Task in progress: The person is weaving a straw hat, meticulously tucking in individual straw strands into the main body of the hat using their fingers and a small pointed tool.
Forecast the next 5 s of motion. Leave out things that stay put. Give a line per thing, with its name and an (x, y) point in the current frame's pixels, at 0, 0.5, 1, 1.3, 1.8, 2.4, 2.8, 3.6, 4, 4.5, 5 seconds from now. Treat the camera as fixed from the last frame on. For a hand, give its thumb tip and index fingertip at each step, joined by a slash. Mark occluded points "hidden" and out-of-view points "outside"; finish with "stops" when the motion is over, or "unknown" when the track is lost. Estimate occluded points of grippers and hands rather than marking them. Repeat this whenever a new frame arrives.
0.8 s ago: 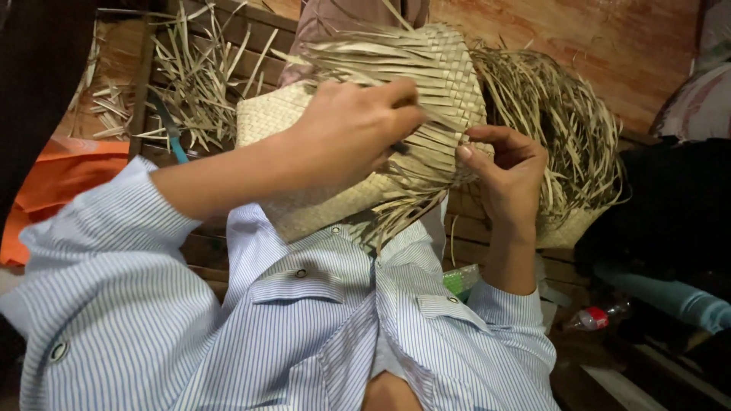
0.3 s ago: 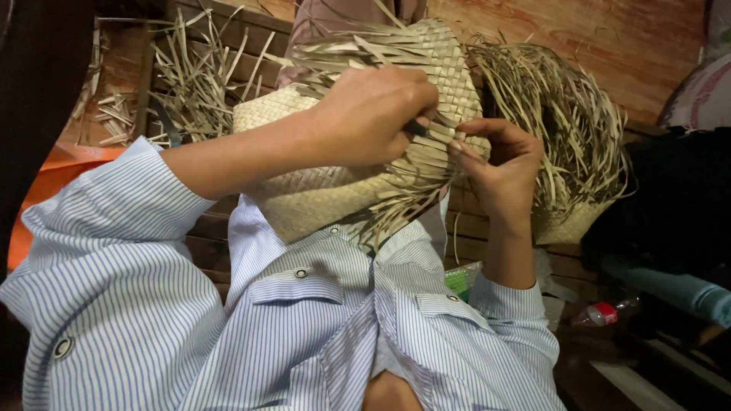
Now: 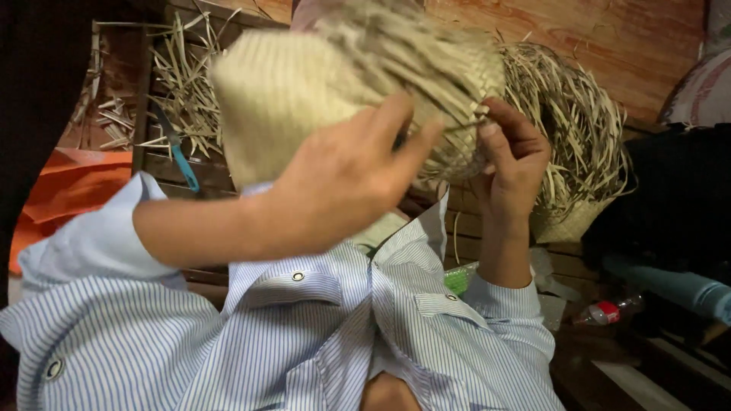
woven straw hat: (354, 97) (356, 92) (352, 82) (354, 91) (350, 93) (347, 109) (347, 114) (345, 121) (355, 116) (346, 127) (347, 129)
small dark pointed tool: (443, 129) (430, 120) (431, 114) (430, 125) (428, 135) (453, 116) (442, 128) (397, 94) (410, 109) (426, 129) (429, 104)
left hand: (400, 144)/(430, 107) (399, 136)/(408, 118) (407, 129)/(401, 132) (407, 141)/(416, 119) (387, 167)/(405, 128) (402, 90)/(408, 94) (378, 122)/(389, 105) (365, 95)/(363, 106) (328, 69)/(345, 36) (374, 111)/(378, 121) (402, 120)/(400, 110)
right hand: (484, 131)/(491, 106) (476, 127)/(481, 102) (469, 124)/(482, 95) (479, 118)/(482, 106) (470, 118)/(472, 110) (457, 132)/(463, 121) (451, 139)/(457, 126) (449, 146)/(454, 128) (454, 145)/(460, 118) (447, 153)/(452, 122) (448, 138)/(450, 117)

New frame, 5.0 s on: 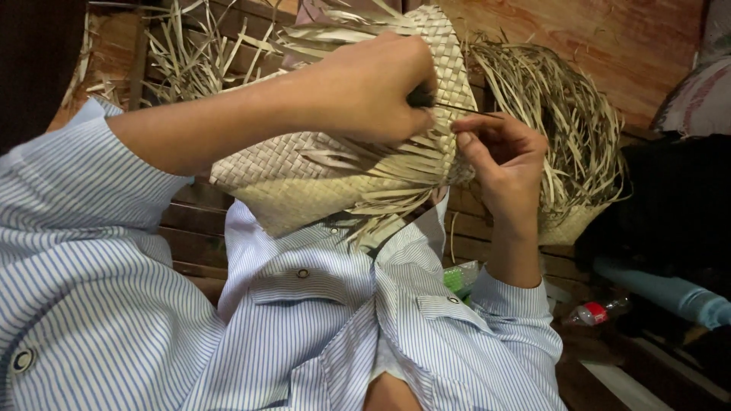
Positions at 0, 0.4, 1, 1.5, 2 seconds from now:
woven straw hat: (356, 128) (365, 131) (365, 119) (368, 120) (404, 102)
left hand: (416, 121)/(414, 111) (499, 84)/(462, 86) (397, 111)/(392, 106) (389, 98)/(388, 97) (373, 88)/(404, 60)
right hand: (459, 141)/(461, 120) (467, 137)/(474, 121) (462, 132)/(477, 113) (474, 142)/(481, 99) (512, 69)/(499, 40)

